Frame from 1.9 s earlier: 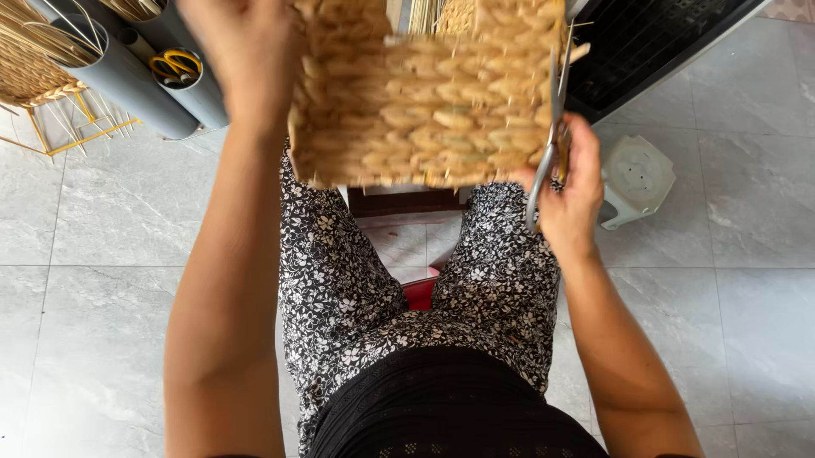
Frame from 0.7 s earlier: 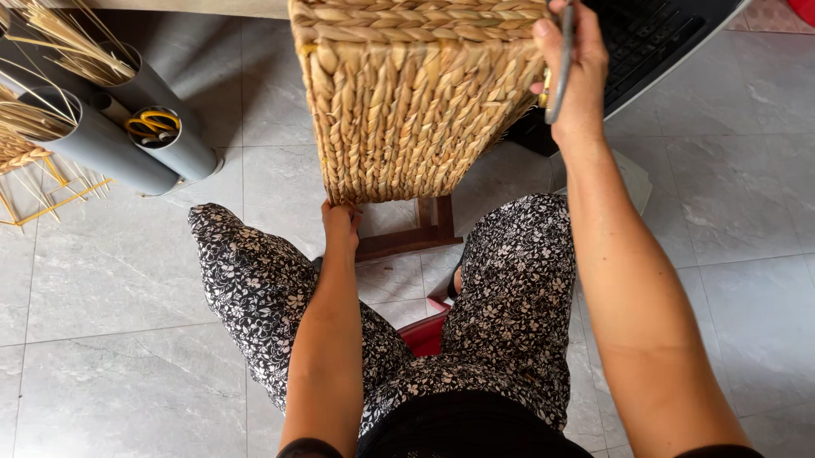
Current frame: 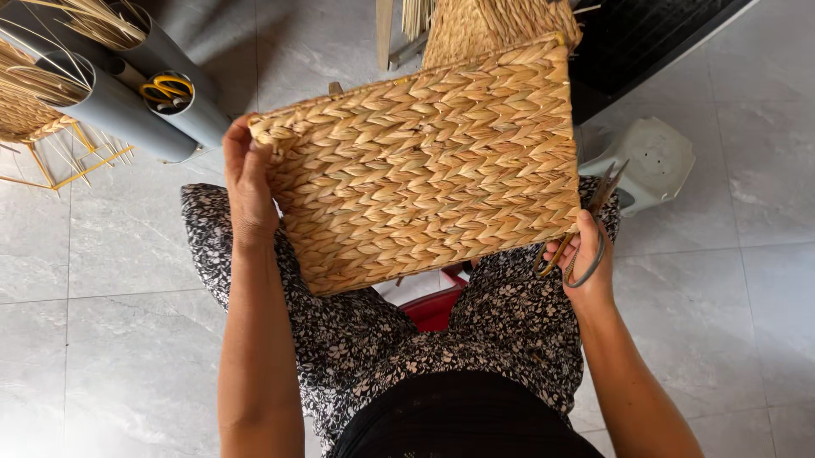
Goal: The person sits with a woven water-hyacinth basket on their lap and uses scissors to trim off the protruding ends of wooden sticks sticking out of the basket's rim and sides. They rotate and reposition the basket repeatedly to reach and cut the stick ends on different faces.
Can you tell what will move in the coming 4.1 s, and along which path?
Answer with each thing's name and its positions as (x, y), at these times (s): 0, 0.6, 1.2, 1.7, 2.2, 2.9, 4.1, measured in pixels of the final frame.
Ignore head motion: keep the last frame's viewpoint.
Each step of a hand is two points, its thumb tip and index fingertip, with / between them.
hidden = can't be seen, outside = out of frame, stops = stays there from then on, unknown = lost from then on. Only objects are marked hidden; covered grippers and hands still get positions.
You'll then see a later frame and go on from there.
woven water-hyacinth basket: (423, 168) (424, 181) (443, 172) (445, 168) (447, 166) (456, 168) (456, 168)
metal scissors: (588, 229) (603, 264) (571, 215) (522, 192) (477, 180) (511, 178) (486, 163)
left hand: (259, 142)/(251, 115) (240, 122)/(247, 102) (304, 122)/(291, 101) (427, 148)/(422, 140) (409, 146)/(406, 146) (416, 118)/(420, 107) (375, 67)/(372, 70)
right hand: (585, 213)/(563, 215) (581, 263)/(584, 247) (552, 240)/(579, 196) (529, 224)/(528, 175) (499, 212)/(479, 163) (516, 210)/(515, 158) (497, 193)/(488, 141)

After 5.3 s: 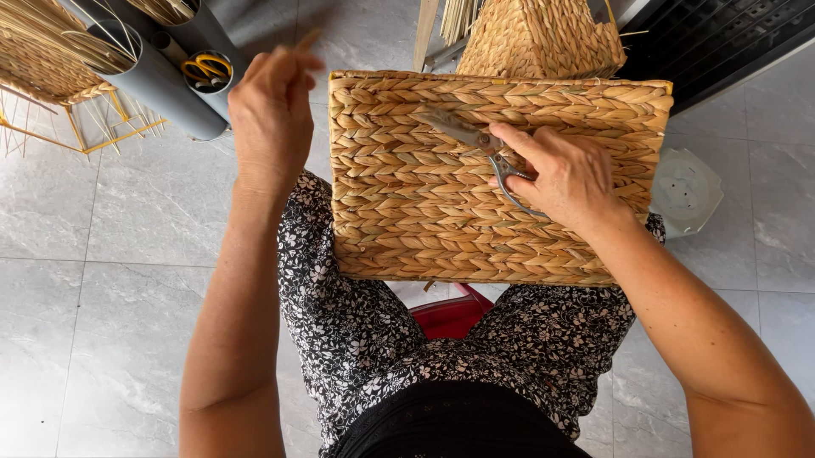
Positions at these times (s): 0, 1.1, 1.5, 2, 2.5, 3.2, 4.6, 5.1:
woven water-hyacinth basket: (494, 178) (498, 178) (498, 178) (504, 176) (515, 169) (516, 162) (507, 174) (508, 172)
metal scissors: (490, 146) (443, 147) (435, 146) (444, 144) (444, 144) (555, 181) (474, 169) (493, 180)
small brown fibre scrap: (307, 42) (362, 70) (365, 70) (370, 70) (378, 66) (248, 84) hidden hidden
left hand: (302, 65)/(315, 66) (369, 111)/(360, 112) (371, 111)/(364, 109) (375, 108)/(368, 107) (380, 101)/(374, 102) (300, 115)/(274, 81) (405, 135)/(397, 129) (327, 111)/(330, 105)
right hand: (495, 183)/(495, 126) (463, 185)/(451, 129) (451, 186)/(444, 132) (459, 185)/(450, 133) (462, 185)/(452, 132) (550, 212)/(565, 168) (497, 208)/(484, 155) (509, 214)/(498, 166)

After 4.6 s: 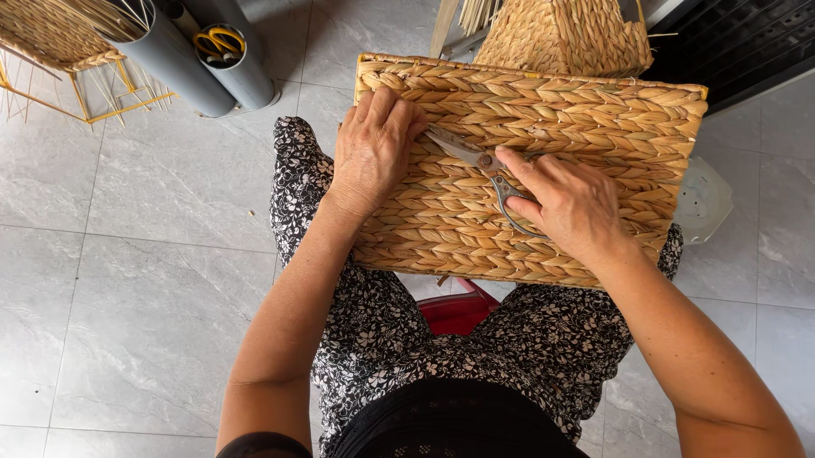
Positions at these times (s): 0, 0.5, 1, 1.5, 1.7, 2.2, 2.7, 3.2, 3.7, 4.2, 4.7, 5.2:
woven water-hyacinth basket: (522, 172) (523, 169) (531, 165) (526, 165) (525, 168) (519, 170) (518, 171) (513, 172) (503, 167) (494, 168) (488, 170) (478, 162)
metal scissors: (489, 164) (507, 177) (478, 263) (468, 260) (461, 265) (515, 218) (490, 202) (535, 210) (547, 246) (547, 248) (554, 270) (530, 262)
left hand: (422, 125)/(414, 118) (344, 95)/(348, 88) (388, 244)/(383, 231) (401, 238)/(393, 234) (376, 212)/(372, 215) (410, 175)/(403, 165) (416, 171)/(408, 168) (365, 152)/(373, 154) (469, 212)/(466, 208) (449, 193)/(449, 198) (485, 232)/(480, 223) (486, 217)/(478, 208)
right hand: (509, 206)/(500, 151) (520, 212)/(514, 163) (502, 296)/(488, 246) (490, 292)/(468, 248) (485, 293)/(466, 251) (533, 257)/(525, 203) (511, 239)/(497, 187) (533, 241)/(538, 193) (565, 284)/(557, 234) (553, 278)/(555, 231) (563, 305)/(560, 256) (544, 300)/(539, 248)

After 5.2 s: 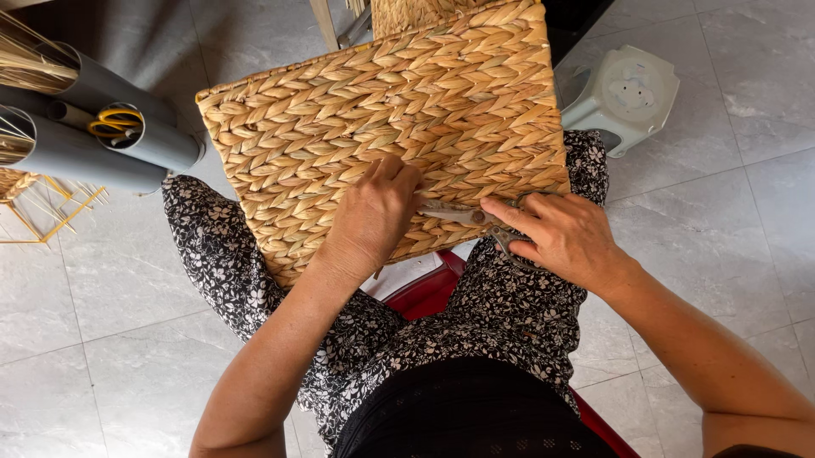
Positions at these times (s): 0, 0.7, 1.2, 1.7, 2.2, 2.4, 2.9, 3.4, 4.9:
metal scissors: (484, 218) (480, 219) (561, 173) (544, 149) (532, 130) (529, 123) (473, 103) (570, 135) (582, 210)
left hand: (421, 192)/(410, 187) (402, 196)/(405, 186) (224, 101)/(219, 96) (448, 68)/(448, 58) (424, 60)/(417, 64) (404, 58)/(419, 61) (413, 61)/(408, 62) (340, 84)/(352, 82) (485, 302)/(495, 287)
right hand: (513, 248)/(483, 202) (509, 251)/(483, 204) (560, 206)/(564, 155) (547, 189)/(552, 132) (544, 169)/(542, 114) (542, 162)/(539, 106) (494, 144)/(481, 84) (555, 169)/(576, 118) (574, 236)/(586, 189)

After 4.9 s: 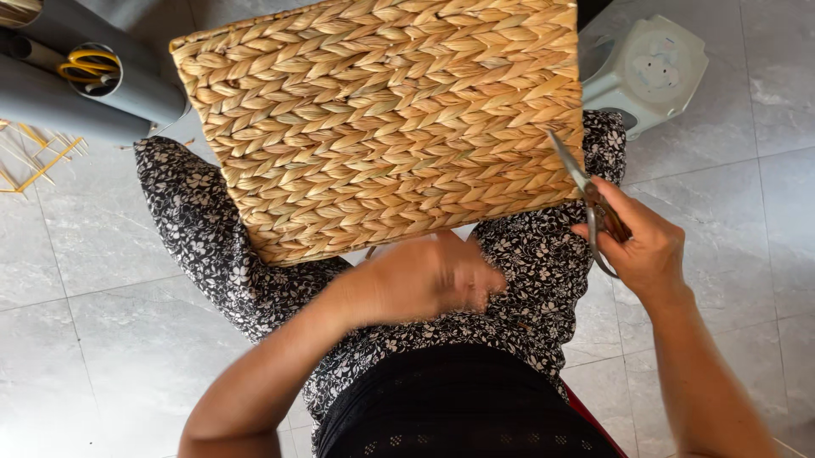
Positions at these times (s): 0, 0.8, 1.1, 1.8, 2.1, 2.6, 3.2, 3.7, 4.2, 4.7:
woven water-hyacinth basket: (395, 121) (398, 109) (396, 110) (392, 117) (394, 115) (406, 115) (419, 108) (375, 127) (351, 131) (326, 105)
metal scissors: (590, 197) (592, 177) (589, 179) (513, 141) (481, 113) (504, 127) (615, 133) (621, 110) (468, 270) (452, 253)
left hand: (480, 289)/(492, 273) (307, 197)/(306, 172) (391, 96)/(433, 59) (403, 86)/(400, 74) (407, 81)/(403, 67) (366, 40)/(366, 33) (301, 195)/(259, 180) (192, 19)/outside outside (292, 116)/(229, 70)
right hand: (577, 223)/(596, 175) (567, 189)/(591, 154) (564, 194)/(589, 158) (525, 180)/(528, 120) (503, 154)/(491, 91) (516, 152)/(516, 103) (594, 155)/(614, 122) (595, 135)/(613, 101) (449, 271)/(448, 246) (431, 256)/(429, 252)

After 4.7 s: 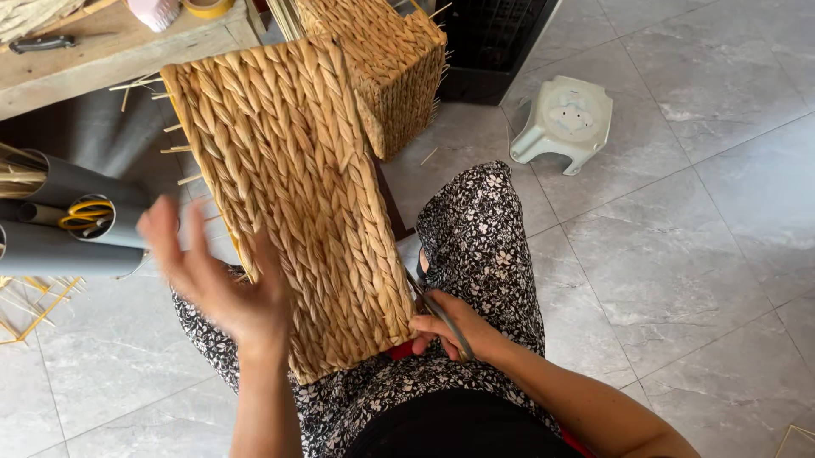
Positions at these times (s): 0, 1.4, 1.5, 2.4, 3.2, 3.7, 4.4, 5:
woven water-hyacinth basket: (295, 204) (335, 212) (339, 213) (367, 221) (358, 226) (366, 217) (370, 213) (360, 226)
metal scissors: (436, 312) (542, 278) (552, 254) (515, 187) (407, 246) (413, 240) (302, 246) (403, 208)
left hand: (257, 223)/(197, 200) (254, 218)/(258, 211) (261, 220)/(266, 214) (316, 237)/(306, 229) (330, 241)/(322, 238) (266, 260)/(262, 258) (222, 276)/(216, 274) (156, 323)/(103, 313)
right hand: (414, 318)/(415, 315) (556, 297)/(531, 257) (559, 272)/(541, 232) (508, 211)/(515, 181) (442, 269)/(404, 231) (442, 258)/(405, 227) (346, 255)/(290, 236) (423, 239)/(403, 194)

